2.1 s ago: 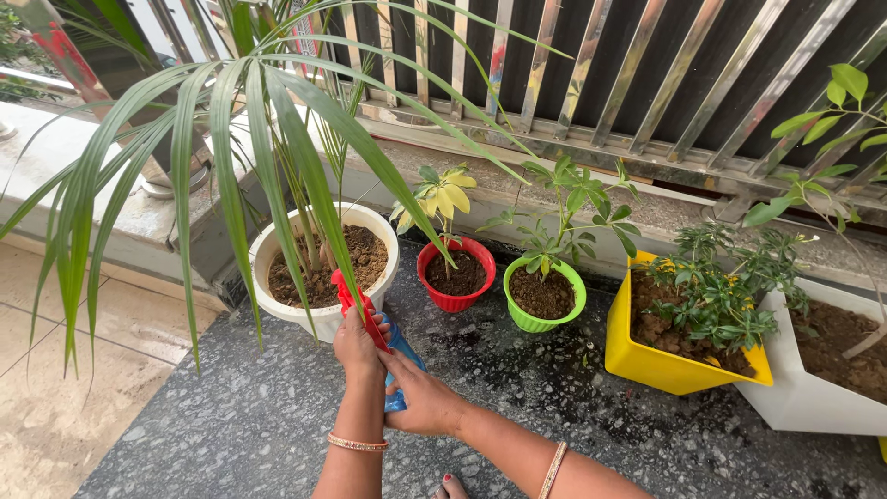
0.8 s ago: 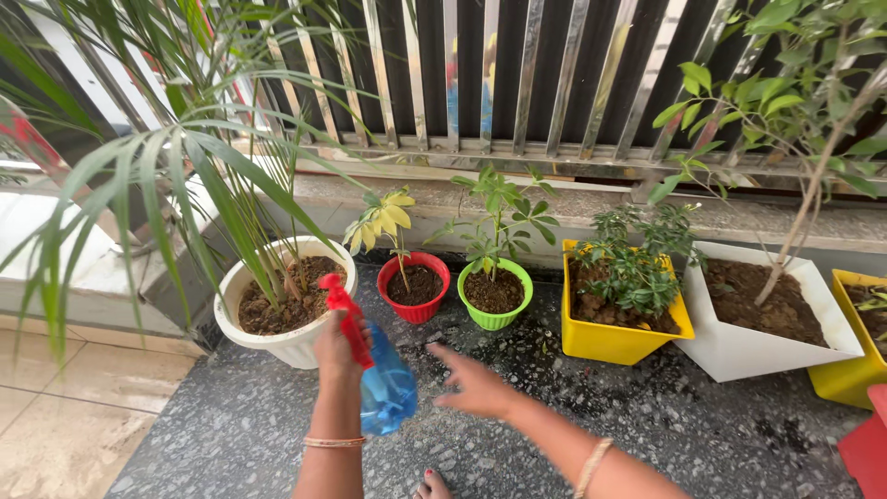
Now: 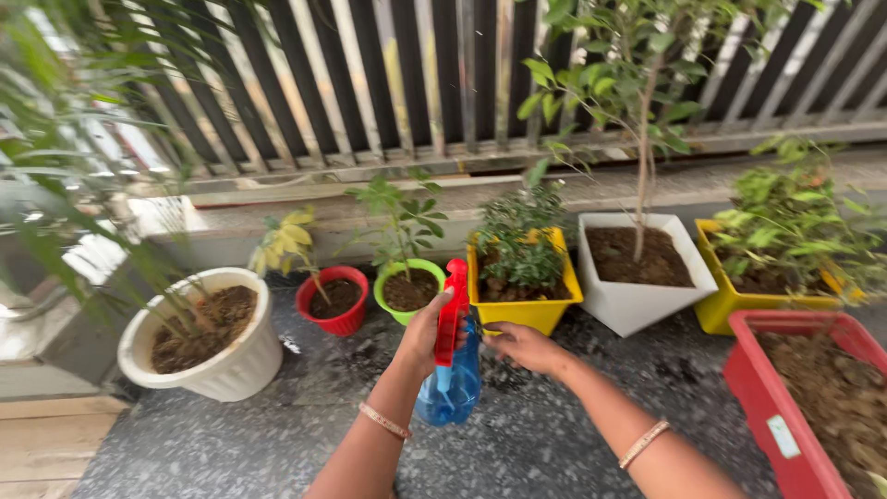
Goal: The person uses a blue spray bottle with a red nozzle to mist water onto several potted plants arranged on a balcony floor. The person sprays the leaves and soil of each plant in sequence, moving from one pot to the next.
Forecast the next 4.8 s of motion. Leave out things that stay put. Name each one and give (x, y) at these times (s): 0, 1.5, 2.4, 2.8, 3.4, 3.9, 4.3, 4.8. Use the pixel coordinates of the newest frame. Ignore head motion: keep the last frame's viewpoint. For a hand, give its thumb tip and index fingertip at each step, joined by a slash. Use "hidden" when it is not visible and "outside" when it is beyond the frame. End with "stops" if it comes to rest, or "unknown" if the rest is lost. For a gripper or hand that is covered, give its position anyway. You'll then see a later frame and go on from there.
blue spray bottle with red nozzle: (450, 348) (525, 328) (528, 335) (522, 335) (527, 330) (537, 321) (588, 312) (606, 315)
left hand: (447, 292)/(461, 314) (536, 326)/(530, 308) (538, 320)/(532, 311) (533, 329)/(533, 311) (535, 329)/(533, 308) (545, 332)/(543, 305) (586, 357)/(566, 307) (622, 363)/(599, 318)
right hand: (487, 339)/(486, 326) (540, 302)/(528, 312) (543, 303)/(533, 315) (542, 299)/(530, 312) (541, 302)/(531, 311) (559, 297)/(546, 308) (603, 288)/(587, 293) (631, 289)/(612, 295)

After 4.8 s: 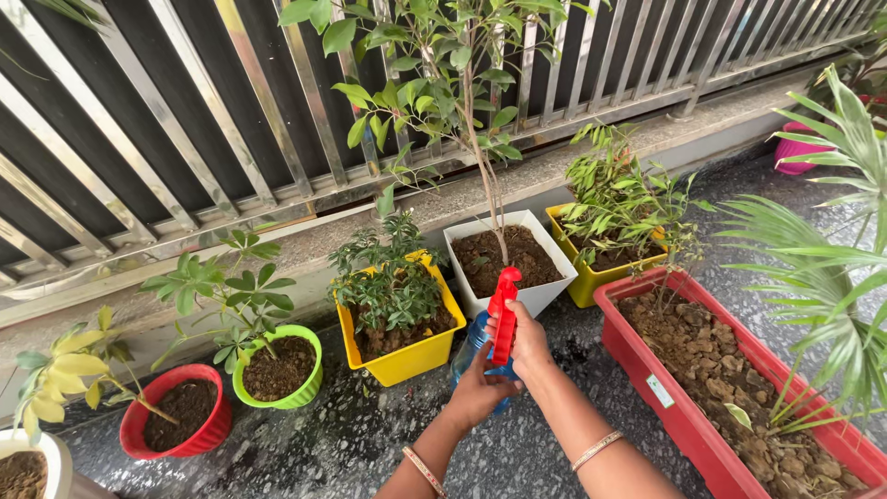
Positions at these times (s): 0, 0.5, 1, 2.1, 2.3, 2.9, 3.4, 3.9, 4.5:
blue spray bottle with red nozzle: (495, 337) (498, 350) (497, 354) (492, 353) (496, 356) (495, 354) (507, 335) (583, 322) (590, 319)
left hand: (520, 387)/(489, 342) (512, 381)/(492, 347) (511, 382)/(489, 352) (498, 371)/(484, 348) (499, 370)/(488, 347) (498, 365)/(486, 345) (510, 357)/(502, 334) (589, 346)/(570, 321) (599, 343)/(586, 322)
right hand: (511, 303)/(496, 312) (508, 313)/(497, 319) (509, 311)/(495, 324) (495, 314)/(487, 325) (497, 314)/(489, 325) (492, 318)/(485, 327) (516, 303)/(505, 313) (600, 285)/(585, 293) (610, 288)/(593, 293)

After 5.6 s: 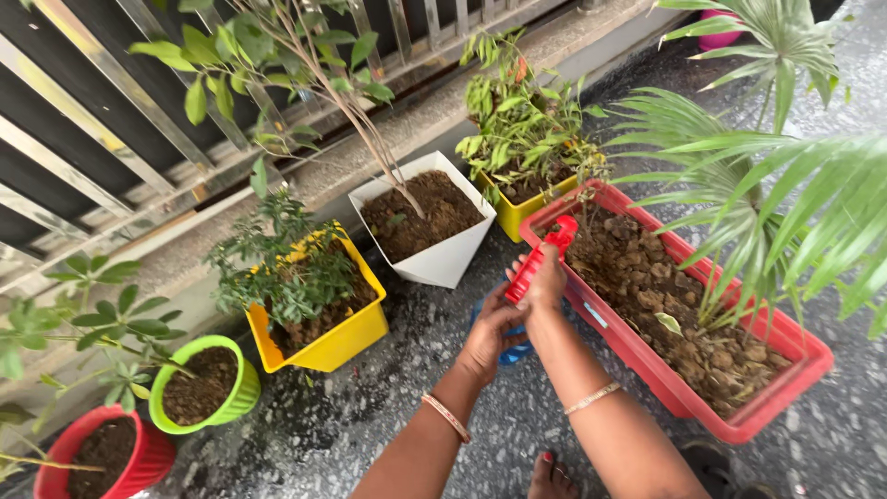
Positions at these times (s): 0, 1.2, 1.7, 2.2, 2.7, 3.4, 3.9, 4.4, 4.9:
blue spray bottle with red nozzle: (523, 288) (527, 283) (533, 285) (534, 288) (532, 290) (535, 285) stops
left hand: (521, 304)/(510, 283) (528, 302)/(514, 276) (527, 303)/(516, 277) (529, 301)/(519, 279) (527, 302)/(519, 280) (502, 277)/(515, 283) (526, 286)/(542, 285) (527, 289)/(533, 286) (527, 293)/(528, 287)
right hand: (545, 246)/(533, 253) (562, 241)/(550, 245) (568, 242)/(552, 249) (573, 241)/(555, 250) (574, 242)/(554, 252) (580, 234)/(558, 244) (574, 242)/(560, 250) stops

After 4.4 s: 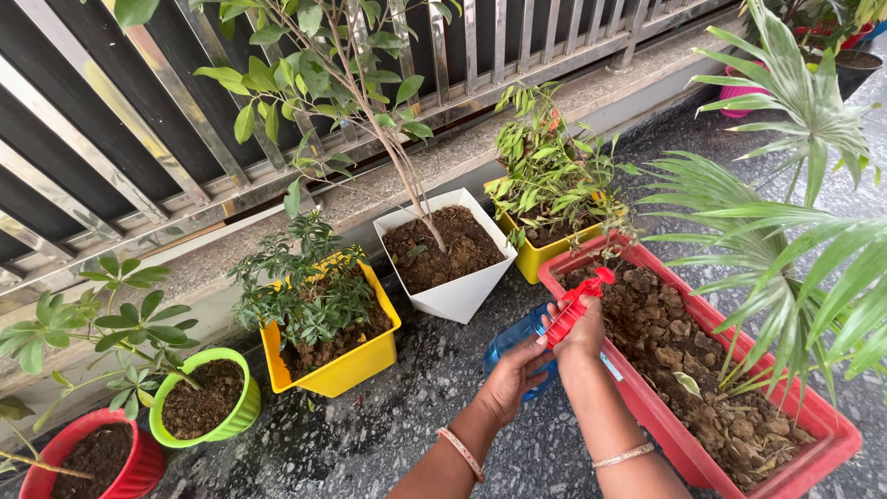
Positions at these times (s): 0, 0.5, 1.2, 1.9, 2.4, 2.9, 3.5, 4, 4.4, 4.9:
blue spray bottle with red nozzle: (549, 333) (549, 331) (536, 306) (531, 309) (528, 304) (531, 301) (534, 300) (490, 306) (467, 322) (453, 327)
left hand: (541, 336)/(545, 333) (540, 340)/(539, 333) (538, 334)/(539, 322) (534, 329)/(536, 311) (534, 325)/(533, 305) (535, 321)/(531, 306) (534, 324)/(530, 309) (507, 326)/(515, 314) (474, 328)/(489, 326) (458, 331)/(473, 329)
right hand: (586, 294)/(571, 296) (582, 295)/(569, 298) (563, 271)/(545, 281) (562, 270)/(545, 275) (560, 270)/(543, 277) (562, 269)/(545, 276) (560, 271)/(546, 276) (517, 275)/(503, 289) (482, 288)/(473, 300) (465, 295)/(457, 303)

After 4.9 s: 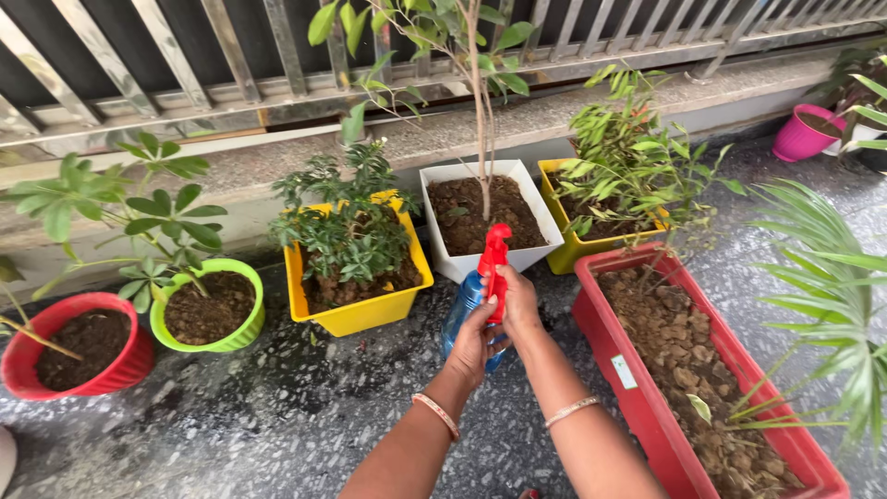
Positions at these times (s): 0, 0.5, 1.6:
blue spray bottle with red nozzle: (484, 295) (480, 299) (445, 302)
left hand: (492, 300)/(504, 301) (484, 301)/(497, 304) (447, 300)/(458, 304)
right hand: (502, 267)/(490, 273) (494, 268)/(483, 275) (456, 267)/(443, 282)

